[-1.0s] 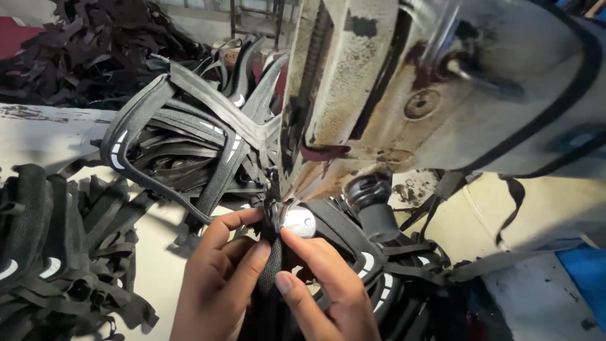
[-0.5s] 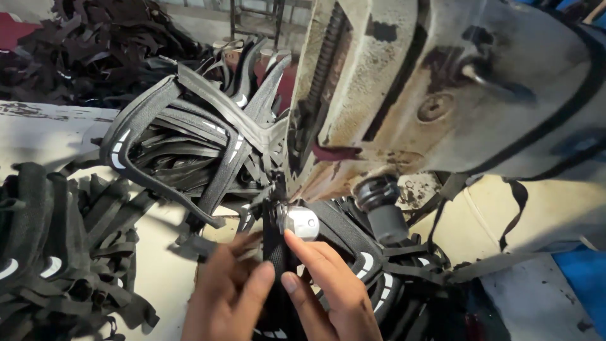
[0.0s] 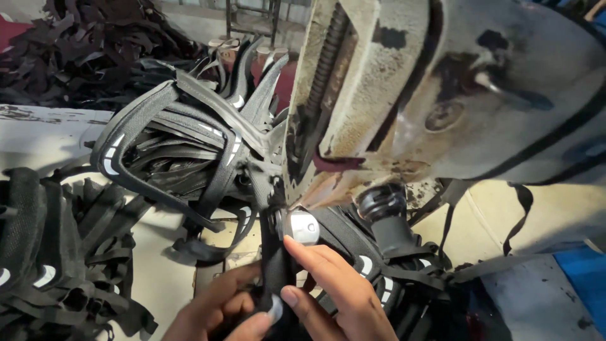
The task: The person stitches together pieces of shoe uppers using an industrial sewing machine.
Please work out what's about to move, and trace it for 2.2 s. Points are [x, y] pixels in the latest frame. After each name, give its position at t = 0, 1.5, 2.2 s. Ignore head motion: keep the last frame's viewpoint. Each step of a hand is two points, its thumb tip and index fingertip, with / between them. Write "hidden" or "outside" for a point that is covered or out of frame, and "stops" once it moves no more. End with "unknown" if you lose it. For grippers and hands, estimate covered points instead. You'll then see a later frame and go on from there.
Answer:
black shoe upper with white markings: [276, 256] [271, 233] [275, 234]
left hand: [262, 320]/[257, 269] [266, 240]/[249, 227] [269, 249]/[260, 227]
right hand: [289, 290]/[289, 238] [436, 292]/[449, 268] [540, 250]/[585, 238]

